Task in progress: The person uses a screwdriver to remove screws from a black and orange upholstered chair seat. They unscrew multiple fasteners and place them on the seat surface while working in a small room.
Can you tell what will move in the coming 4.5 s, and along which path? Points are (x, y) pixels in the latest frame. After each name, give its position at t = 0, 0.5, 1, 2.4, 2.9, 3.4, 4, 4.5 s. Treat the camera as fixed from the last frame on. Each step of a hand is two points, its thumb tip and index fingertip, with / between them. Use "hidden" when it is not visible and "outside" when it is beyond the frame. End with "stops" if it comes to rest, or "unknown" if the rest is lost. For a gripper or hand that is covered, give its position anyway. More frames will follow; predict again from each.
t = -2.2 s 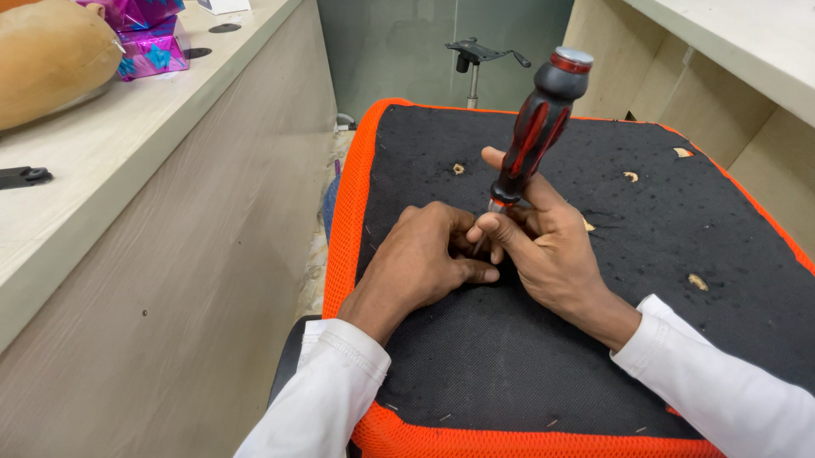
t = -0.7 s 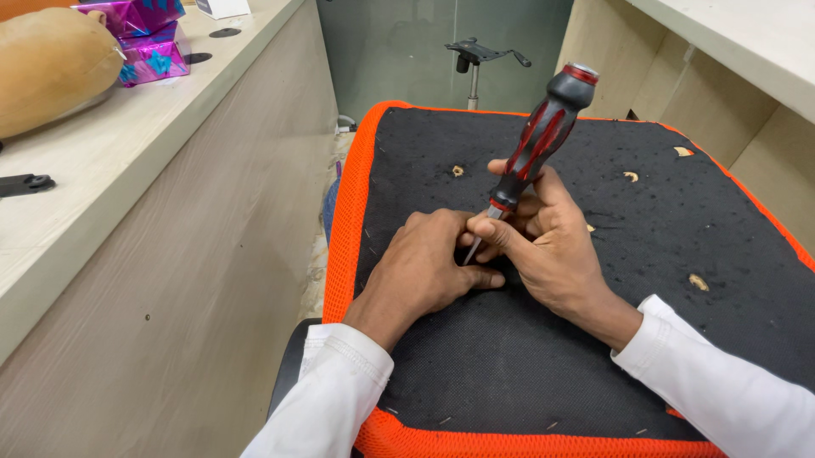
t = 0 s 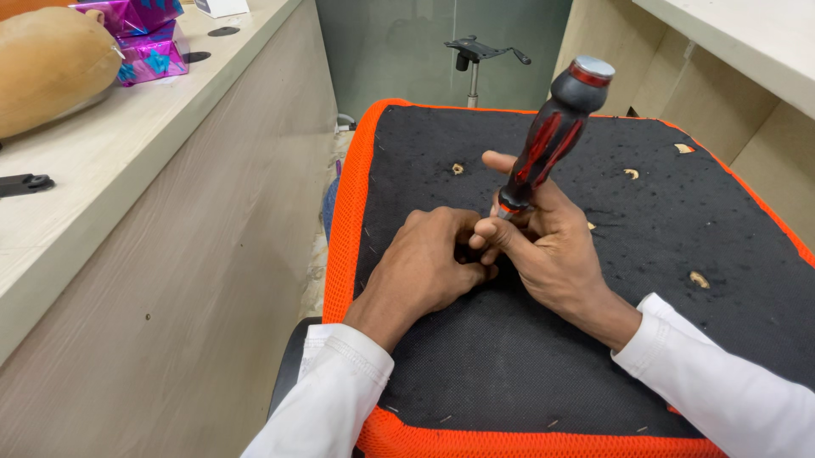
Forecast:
red and black screwdriver: (537, 158) (534, 153) (506, 154) (516, 144) (530, 145) (517, 144) stops
right hand: (482, 221)/(491, 153) (491, 214)/(493, 151) (495, 213)/(478, 175) (502, 204)/(489, 169) (498, 208)/(488, 162) (495, 213)/(493, 164) (497, 211)/(496, 167) (492, 217)/(490, 180)

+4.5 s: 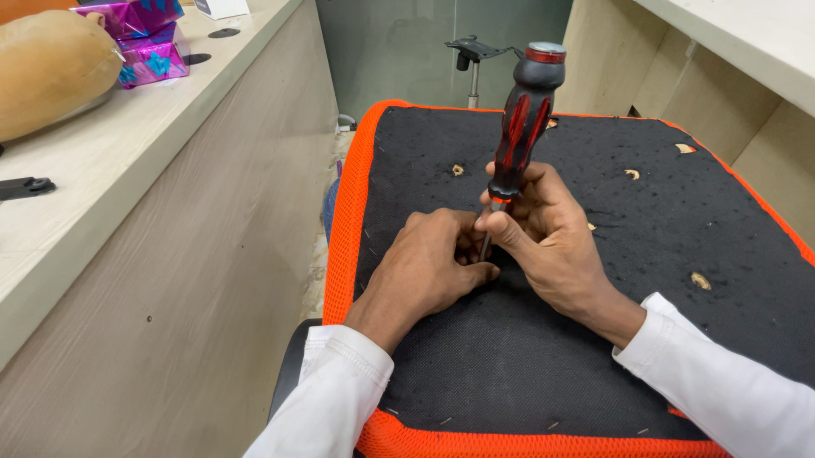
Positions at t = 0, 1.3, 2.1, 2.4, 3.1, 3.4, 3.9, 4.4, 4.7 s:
red and black screwdriver: (516, 146) (519, 147) (518, 151) (515, 152) (530, 149) (540, 155) (533, 156) (522, 149) (530, 153)
right hand: (491, 217)/(489, 180) (488, 219)/(483, 175) (490, 219)/(486, 175) (488, 225)/(488, 180) (511, 211)/(500, 172) (497, 215)/(500, 174) (493, 223)/(487, 183) (503, 213)/(488, 174) (496, 215)/(501, 169)

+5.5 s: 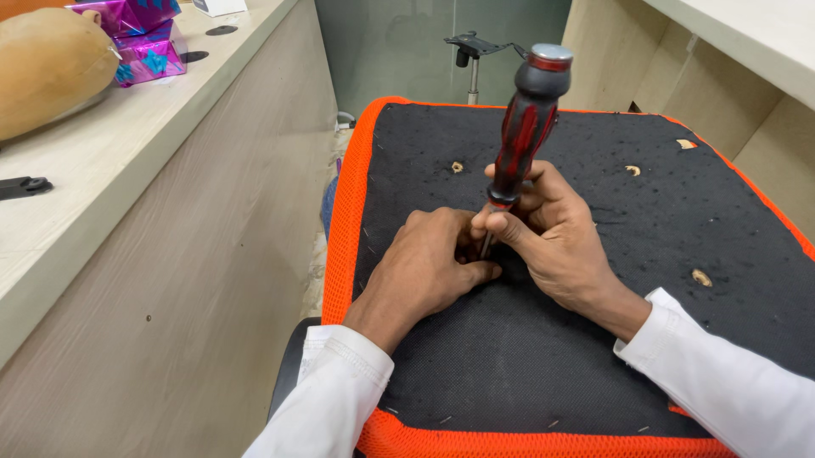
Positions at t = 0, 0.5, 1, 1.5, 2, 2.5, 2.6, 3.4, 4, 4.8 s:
red and black screwdriver: (518, 150) (497, 159) (528, 147) (526, 148) (524, 153) (527, 156) (517, 157) (518, 146) stops

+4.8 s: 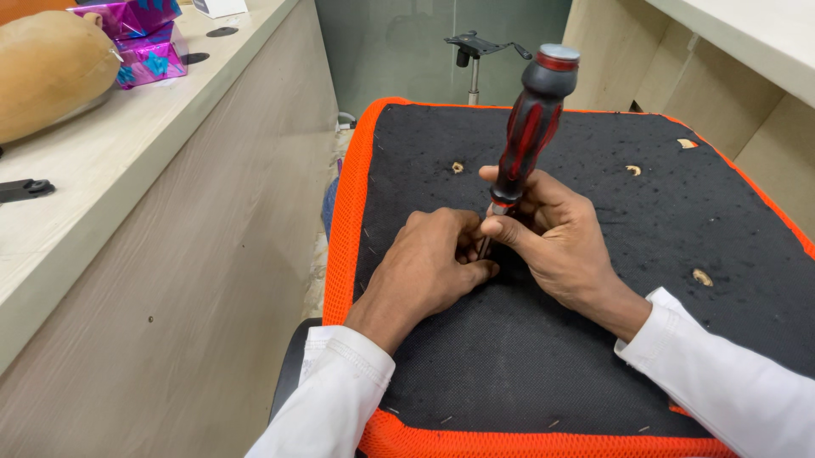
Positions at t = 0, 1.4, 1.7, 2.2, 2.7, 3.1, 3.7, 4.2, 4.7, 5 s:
red and black screwdriver: (522, 149) (510, 147) (521, 157) (523, 146) (510, 147) (497, 159) (482, 151) (523, 142) (537, 141) (552, 144)
left hand: (491, 272)/(478, 258) (493, 272)/(482, 252) (491, 271)/(484, 253) (493, 272)/(476, 260) (494, 273)/(482, 256) (494, 270)/(487, 257) (494, 265)/(478, 248) (521, 260)/(499, 240) (504, 241)/(503, 241) (512, 247)/(504, 250)
right hand: (488, 224)/(485, 176) (489, 225)/(491, 174) (485, 233)/(483, 181) (489, 224)/(487, 169) (492, 224)/(489, 177) (499, 217)/(491, 176) (499, 221)/(485, 177) (510, 203)/(500, 166) (525, 198)/(514, 144) (536, 190)/(538, 134)

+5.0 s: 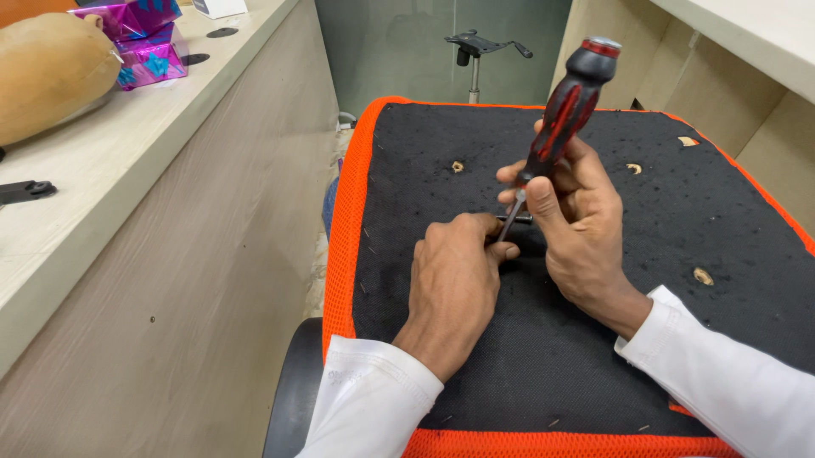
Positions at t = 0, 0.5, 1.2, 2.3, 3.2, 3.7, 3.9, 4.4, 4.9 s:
red and black screwdriver: (550, 141) (555, 143) (559, 149) (561, 150) (572, 157) (561, 154) (555, 156) (556, 158) (556, 164)
left hand: (512, 245)/(503, 248) (519, 259)/(496, 258) (519, 265)/(509, 257) (512, 269)/(506, 245) (507, 267)/(497, 244) (509, 265)/(491, 255) stops
right hand: (535, 187)/(537, 132) (550, 178)/(552, 128) (562, 176)/(550, 133) (543, 178)/(542, 129) (540, 187)/(551, 128) (562, 157)/(555, 120) (577, 158)/(571, 121) (580, 153)/(569, 122) (575, 151)/(574, 123)

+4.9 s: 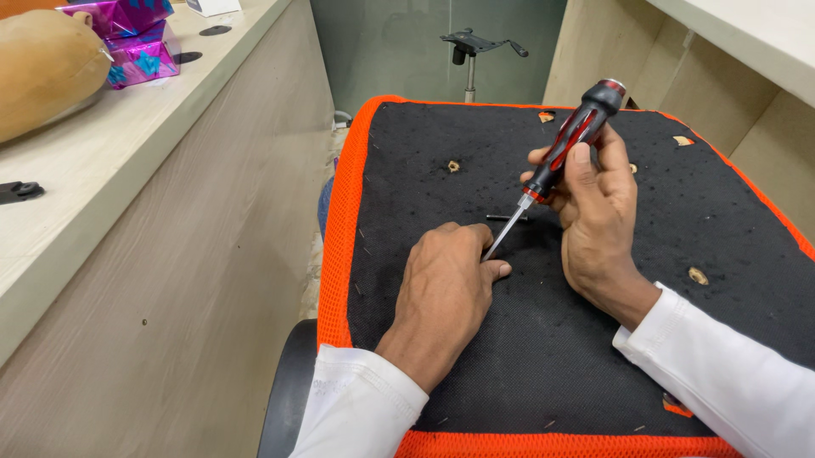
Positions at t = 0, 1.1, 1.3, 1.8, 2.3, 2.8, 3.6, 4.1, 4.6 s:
red and black screwdriver: (554, 165) (542, 157) (544, 158) (545, 153) (538, 152) (557, 162) (550, 159) (555, 157) (562, 155)
left hand: (508, 267)/(488, 260) (508, 267)/(486, 262) (499, 272)/(488, 256) (499, 273)/(485, 268) (499, 269)/(485, 258) (507, 272)/(492, 257) (510, 277)/(488, 261) (501, 276)/(492, 259) (490, 272)/(493, 247)
right hand: (573, 153)/(572, 124) (548, 162)/(564, 111) (540, 168)/(559, 112) (539, 171)/(555, 115) (540, 167)/(540, 124) (549, 162)/(541, 127) (545, 170)/(551, 116) (562, 160)/(561, 109) (568, 159)/(576, 104)

